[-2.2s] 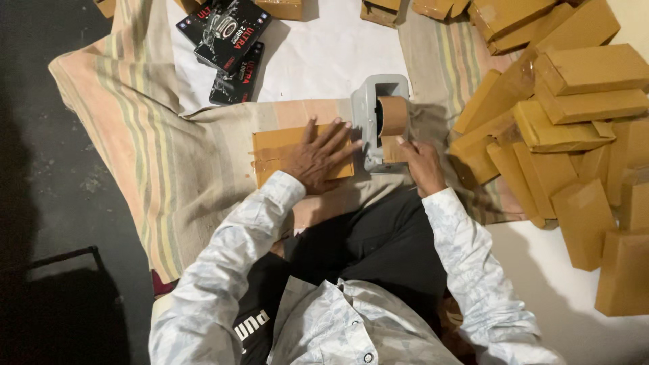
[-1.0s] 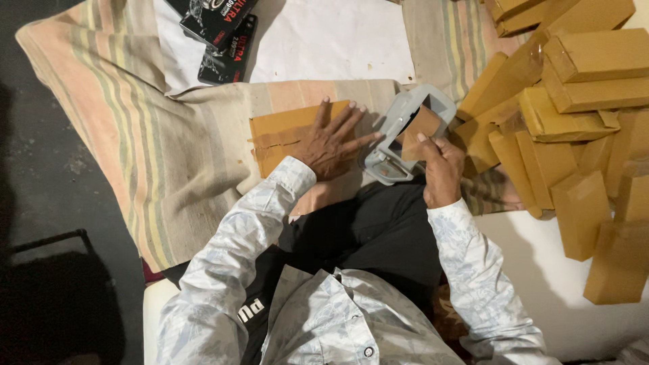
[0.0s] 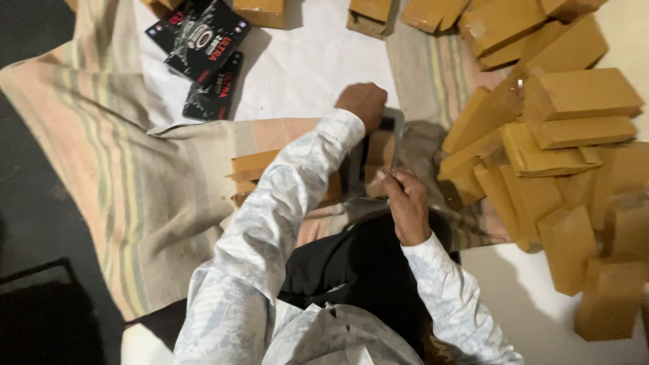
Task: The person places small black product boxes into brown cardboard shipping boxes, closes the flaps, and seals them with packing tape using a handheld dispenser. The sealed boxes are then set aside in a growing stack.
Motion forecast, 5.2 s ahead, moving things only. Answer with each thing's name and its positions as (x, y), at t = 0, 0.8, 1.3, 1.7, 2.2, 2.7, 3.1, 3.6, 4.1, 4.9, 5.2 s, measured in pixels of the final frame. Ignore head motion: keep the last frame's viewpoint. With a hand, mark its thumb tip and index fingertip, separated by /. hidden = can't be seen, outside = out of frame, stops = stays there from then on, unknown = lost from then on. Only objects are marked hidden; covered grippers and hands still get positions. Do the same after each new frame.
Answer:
brown cardboard box with taped flaps: (282, 178) (275, 185) (273, 190) (273, 187) (271, 184) (270, 185) (269, 184) (268, 186) (265, 186) (281, 192) (270, 193)
grey tape dispenser with brown tape: (373, 152) (350, 161) (350, 163) (350, 159) (348, 157) (347, 156) (347, 154) (346, 154) (348, 148) (342, 165) (342, 165)
strip of brown packing tape: hidden hidden hidden hidden hidden (365, 215) (365, 220) (365, 223) (360, 207) (322, 225) (302, 237)
left hand: (372, 112)/(373, 110) (316, 218)/(347, 156) (317, 219)/(346, 157) (319, 216)/(346, 156) (319, 210)/(345, 153) (322, 216)/(344, 151) (320, 211)/(344, 150) (320, 212)/(342, 149) (319, 212)/(341, 149) (296, 203)/(254, 163) (283, 203)/(241, 168)
right hand: (384, 175)/(388, 188) (370, 180)/(368, 187) (368, 183)/(368, 191) (366, 183)/(366, 193) (369, 194)/(367, 203) (371, 216)/(366, 220) (370, 227)/(366, 233) (368, 230)/(364, 238) (354, 210)/(352, 217) (338, 227)/(344, 224) (314, 228)/(330, 222)

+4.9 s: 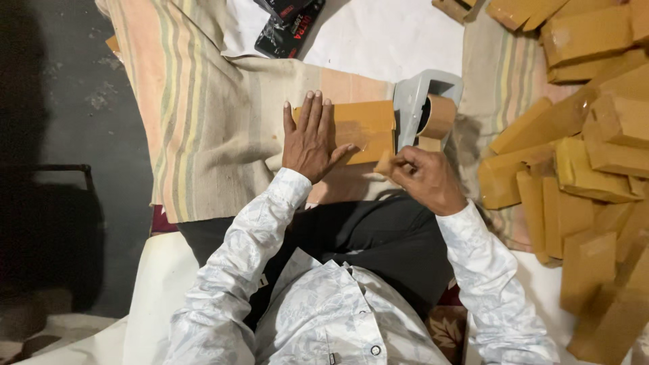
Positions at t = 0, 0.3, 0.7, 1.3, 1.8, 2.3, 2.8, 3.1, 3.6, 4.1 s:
brown cardboard box with taped flaps: (343, 133) (332, 132) (341, 138) (331, 142) (338, 140) (336, 141) (334, 141) (335, 141) (340, 146) (342, 134)
strip of brown packing tape: (385, 163) (370, 166) (334, 148) (330, 146) (330, 143) (330, 143) (343, 142) (339, 141) hidden hidden
left hand: (355, 146)/(327, 99) (342, 143)/(314, 101) (309, 131)/(295, 99) (321, 137)/(290, 98) (328, 143)/(298, 97) (322, 135)/(296, 98) (328, 139)/(300, 98) (322, 134)/(300, 98) (309, 133)/(296, 99) (287, 117)/(287, 101)
right hand: (394, 173)/(399, 171) (375, 166)/(390, 164) (337, 153)/(366, 136) (339, 154)/(359, 134) (338, 132)/(360, 133) (342, 143)/(339, 106) (352, 138)/(362, 117) (360, 114)/(373, 109) (321, 121)/(337, 87) (296, 111)/(301, 76)

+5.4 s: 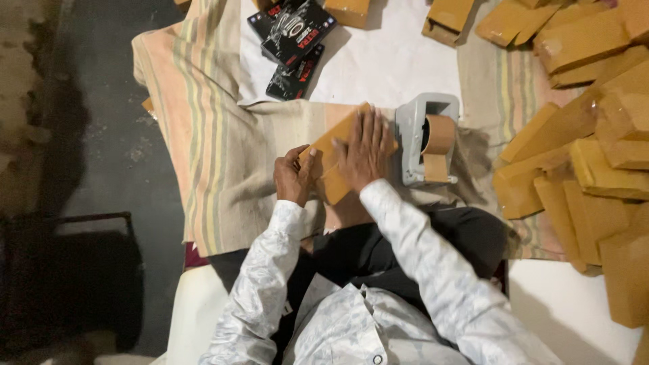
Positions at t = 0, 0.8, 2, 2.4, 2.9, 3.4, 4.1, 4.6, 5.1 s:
brown cardboard box with taped flaps: (347, 154) (358, 130) (332, 148) (331, 145) (342, 164) (336, 139) (335, 140) (336, 122) (345, 139)
left hand: (313, 153)/(304, 150) (346, 143)/(336, 126) (324, 100)/(299, 112) (287, 108)/(282, 127) (293, 151)/(297, 138) (292, 140)/(288, 141) (316, 167)/(301, 159) (319, 151)/(309, 143) (319, 127)/(298, 106)
right hand: (336, 141)/(362, 111) (344, 147)/(356, 117) (358, 151)/(368, 132) (347, 145)/(375, 122) (395, 151)/(376, 148) (374, 112)/(381, 100) (347, 142)/(366, 122) (358, 141)/(390, 117) (369, 140)/(387, 115)

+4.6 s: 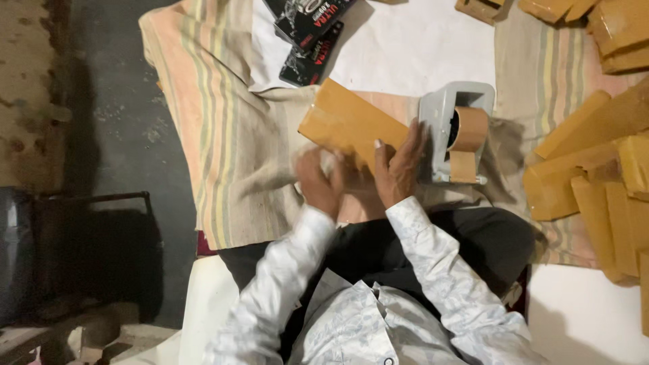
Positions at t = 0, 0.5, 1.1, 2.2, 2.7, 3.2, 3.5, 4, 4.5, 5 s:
brown cardboard box with taped flaps: (355, 127) (366, 143) (370, 155) (368, 161) (363, 159) (351, 158) (352, 161) (353, 161) (348, 161) (361, 191)
left hand: (337, 159)/(326, 151) (338, 130)/(316, 108) (322, 153)/(313, 141) (333, 146)/(310, 134) (322, 130)/(314, 113) (307, 128)/(303, 128) (308, 128)/(303, 129) (307, 129)/(303, 132) (316, 128)/(302, 137) (331, 142)/(320, 133)
right hand: (379, 146)/(416, 121) (391, 145)/(413, 117) (335, 147)/(343, 114) (350, 207)/(370, 170) (371, 145)/(406, 120) (383, 149)/(394, 129) (374, 181)/(403, 156) (331, 129)/(348, 98) (344, 134)/(354, 107) (397, 210)/(402, 189)

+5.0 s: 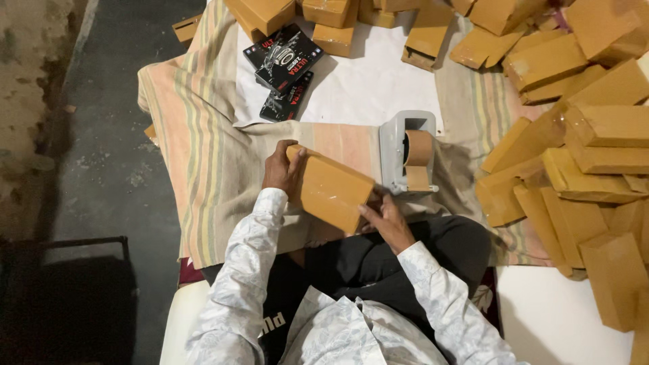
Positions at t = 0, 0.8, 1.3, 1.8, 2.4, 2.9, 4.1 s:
brown cardboard box with taped flaps: (331, 190) (412, 11) outside outside (418, 72) (420, 74) (401, 7)
left hand: (304, 151)/(294, 145) (341, 160)/(326, 139) (340, 162)/(324, 141) (341, 166)/(326, 146) (339, 171)/(324, 149) (335, 173)/(321, 150) (334, 172)/(319, 149)
right hand: (363, 208)/(368, 193) (429, 38)/(424, 44) (368, 11)/(360, 29) (375, 98)/(386, 75) (426, 98)/(419, 58) (433, 113)/(442, 64) (421, 11)/(409, 22)

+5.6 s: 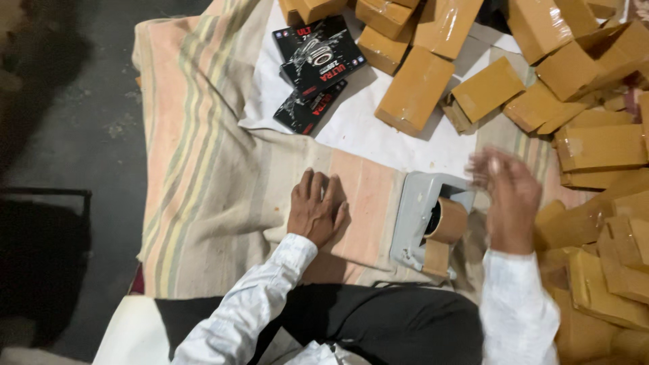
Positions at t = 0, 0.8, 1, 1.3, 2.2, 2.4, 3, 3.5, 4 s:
black ULTRA product box: (323, 63) (323, 63) (333, 63) (339, 97) (374, 181) (373, 181) (374, 178) (372, 179) (376, 174)
left hand: (344, 204)/(334, 176) (350, 98)/(341, 60) (316, 105)/(311, 56) (325, 130)/(314, 95) (364, 210)/(353, 176) stops
right hand: (491, 166)/(484, 157) (357, 236)/(358, 231) (354, 235)/(355, 230) (354, 237)/(352, 232) (359, 243)/(363, 242) (390, 272)/(390, 272) (507, 228)/(494, 227) (485, 193)/(481, 194) (465, 122)/(486, 131)

